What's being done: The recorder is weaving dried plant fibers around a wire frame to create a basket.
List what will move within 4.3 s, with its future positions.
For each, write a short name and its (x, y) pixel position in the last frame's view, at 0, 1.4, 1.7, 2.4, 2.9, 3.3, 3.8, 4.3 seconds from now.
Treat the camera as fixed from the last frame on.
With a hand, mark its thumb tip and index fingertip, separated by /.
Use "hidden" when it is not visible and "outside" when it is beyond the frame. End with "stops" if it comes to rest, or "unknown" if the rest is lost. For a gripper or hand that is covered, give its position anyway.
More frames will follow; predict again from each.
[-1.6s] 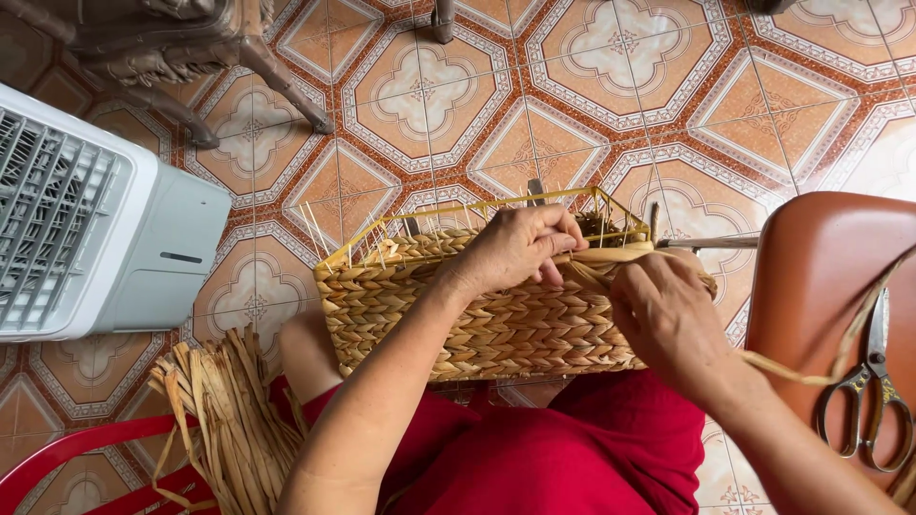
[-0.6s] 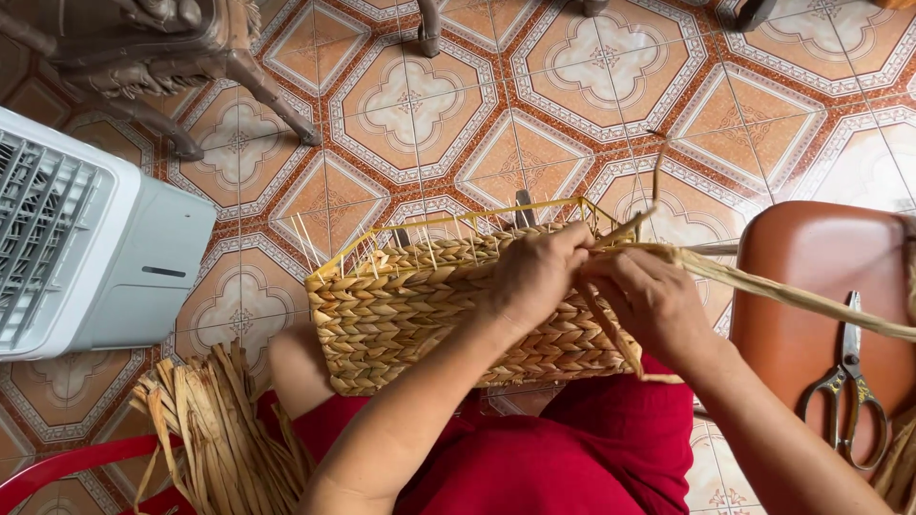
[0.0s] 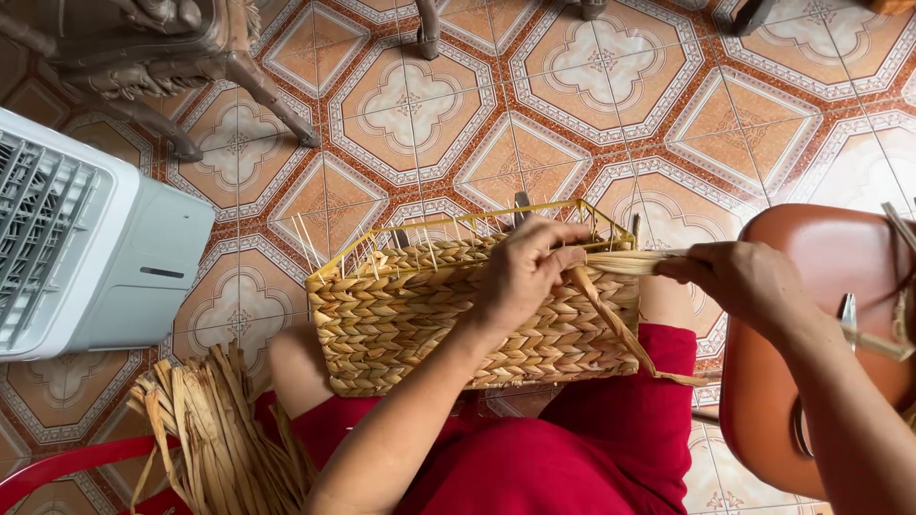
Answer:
dried fiber weaving strands: (623, 265) (632, 262) (623, 268) (627, 258) (642, 264) (629, 251) (618, 242) (627, 236)
left hand: (579, 254)/(578, 234) (599, 253)/(603, 253) (589, 240)/(596, 240) (549, 241)/(542, 215) (607, 243)/(607, 238) (615, 268)/(607, 253) (611, 293)/(606, 274) (619, 290)/(609, 272)
right hand: (683, 275)/(669, 264) (628, 264)/(632, 233) (648, 252)/(654, 247) (664, 254)/(666, 243) (664, 295)/(659, 265) (647, 238)/(641, 227) (618, 268)/(610, 244) (641, 258)/(640, 245)

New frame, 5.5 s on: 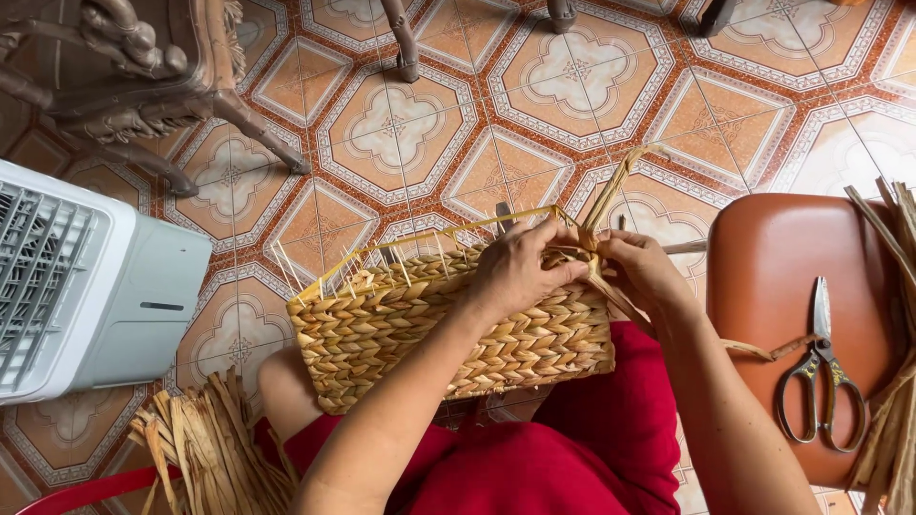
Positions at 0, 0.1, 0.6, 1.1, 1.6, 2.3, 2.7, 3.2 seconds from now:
dried fiber weaving strands: (593, 243) (595, 243) (613, 251) (616, 249) (622, 246) (639, 254) (679, 245) (624, 252)
left hand: (586, 271)/(566, 239) (590, 273)/(572, 247) (581, 261)/(572, 243) (537, 234)/(541, 190) (448, 230)/(447, 204) (489, 293)/(488, 266) (477, 228)/(479, 219) (564, 251)/(585, 208)
right hand: (602, 244)/(594, 246) (599, 244)/(592, 247) (608, 258)/(601, 245) (639, 229)/(639, 224) (650, 222)/(621, 219) (670, 238)/(658, 242) (784, 213)/(752, 217) (651, 272)/(641, 266)

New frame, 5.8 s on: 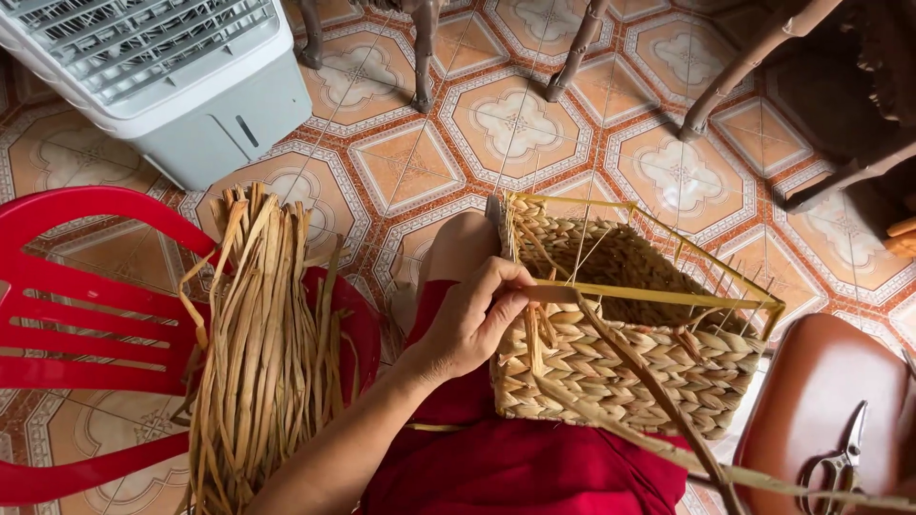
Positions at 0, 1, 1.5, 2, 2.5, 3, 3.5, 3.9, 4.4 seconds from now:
dried fiber weaving strands: (608, 336) (588, 342) (576, 326) (576, 310) (573, 318) (622, 301) (599, 326) (599, 318) (593, 330)
left hand: (527, 290)/(526, 284) (522, 288)/(523, 279) (529, 298)/(535, 286) (558, 302)/(573, 287) (557, 277)/(560, 277) (576, 303)/(566, 287) (580, 298)/(575, 294) (575, 291)/(581, 285) (577, 287)/(575, 278)

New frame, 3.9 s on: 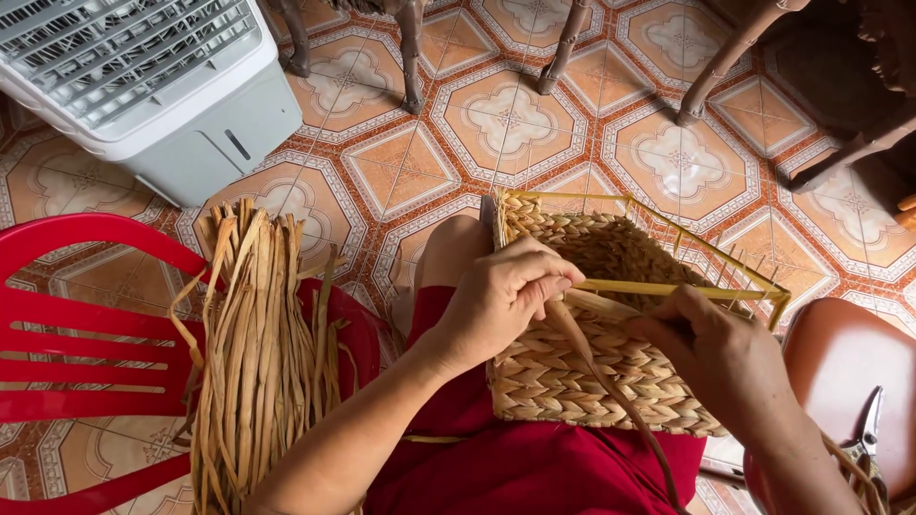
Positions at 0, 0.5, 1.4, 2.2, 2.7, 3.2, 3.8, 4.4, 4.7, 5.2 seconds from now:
dried fiber weaving strands: (594, 312) (588, 325) (618, 352) (620, 343) (605, 327) (623, 329) (620, 343) (621, 333) (620, 313) (604, 335)
left hand: (568, 286)/(574, 280) (570, 283)/(567, 273) (572, 345)/(577, 325) (573, 334)/(572, 308) (574, 318)/(575, 296) (582, 294)/(567, 217) (607, 305)/(610, 296) (590, 304)/(572, 294) (589, 328)/(577, 305) (578, 314)/(574, 299)
right hand: (642, 329)/(664, 320) (616, 415)/(618, 377) (658, 346)/(645, 335) (590, 294)/(558, 294) (643, 225)/(643, 218) (650, 287)/(631, 292) (650, 315)/(650, 296) (710, 320)/(663, 308) (761, 310)/(750, 295) (678, 345)/(678, 329)

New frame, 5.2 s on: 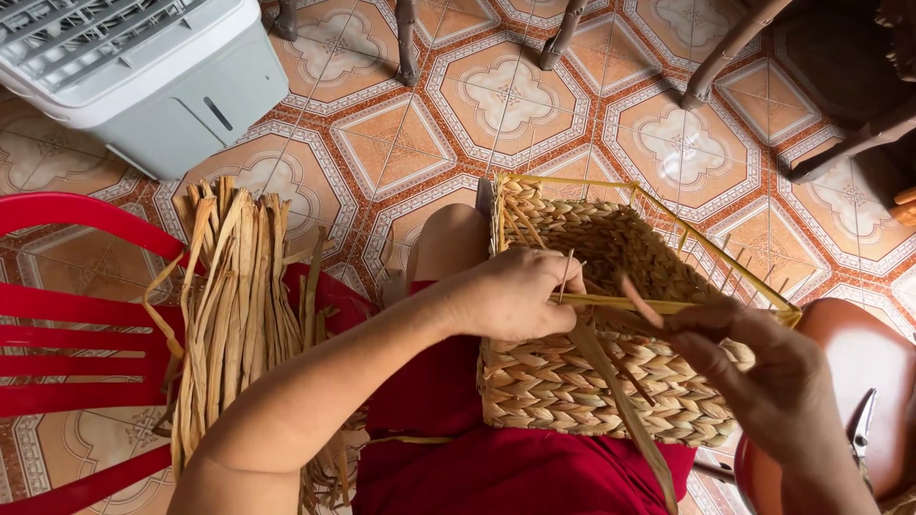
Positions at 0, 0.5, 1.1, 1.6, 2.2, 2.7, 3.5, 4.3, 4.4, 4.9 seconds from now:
woven basket with yellow wire frame: (624, 310) (613, 311) (569, 320) (574, 321) (609, 313) (624, 318) (670, 324) (644, 322) (644, 323) (643, 310)
metal scissors: (857, 446) (857, 446) (857, 446) (857, 446) (857, 446) (857, 446) (855, 457) (623, 381) (621, 378) (710, 412)
dried fiber weaving strands: (601, 336) (596, 345) (578, 340) (595, 330) (588, 350) (595, 361) (593, 397) (607, 372) (605, 371) (613, 389)
left hand: (574, 314)/(570, 298) (560, 299)/(575, 296) (568, 295)/(596, 293) (509, 218)/(496, 209) (501, 240)/(535, 186) (565, 308)/(560, 269) (566, 343)/(583, 334) (600, 317)/(597, 304) (601, 317)/(599, 305) (418, 186)/(400, 155)
right hand: (678, 349)/(678, 331) (662, 365)/(666, 359) (619, 326)/(609, 303) (628, 308)/(614, 297) (595, 357)/(611, 331) (642, 393)/(633, 370) (827, 473)/(855, 479) (612, 437)/(632, 370) (607, 433)/(626, 365) unknown

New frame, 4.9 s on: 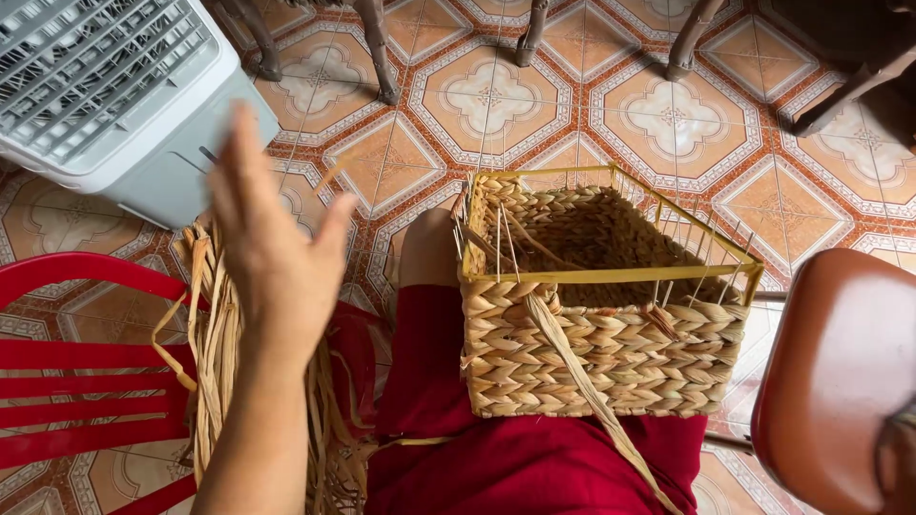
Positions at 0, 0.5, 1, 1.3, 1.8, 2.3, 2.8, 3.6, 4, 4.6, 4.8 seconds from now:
metal scissors: (687, 386) (787, 412) (910, 445) (910, 445) hidden hidden hidden hidden hidden hidden hidden
dried fiber weaving strands: (580, 375) (576, 376) (597, 296) (596, 283) (580, 277) (603, 306) (552, 255) (569, 295) (570, 297) (576, 302) (576, 302)
left hand: (365, 198)/(341, 171) (538, 325)/(545, 306) (551, 296)/(544, 269) (562, 277)/(555, 261) (531, 306)/(531, 295) (533, 320)/(546, 290) (529, 324)/(540, 283) (525, 327)/(532, 297) (527, 328)/(537, 301) (534, 331)/(542, 301) (534, 330)/(542, 302)

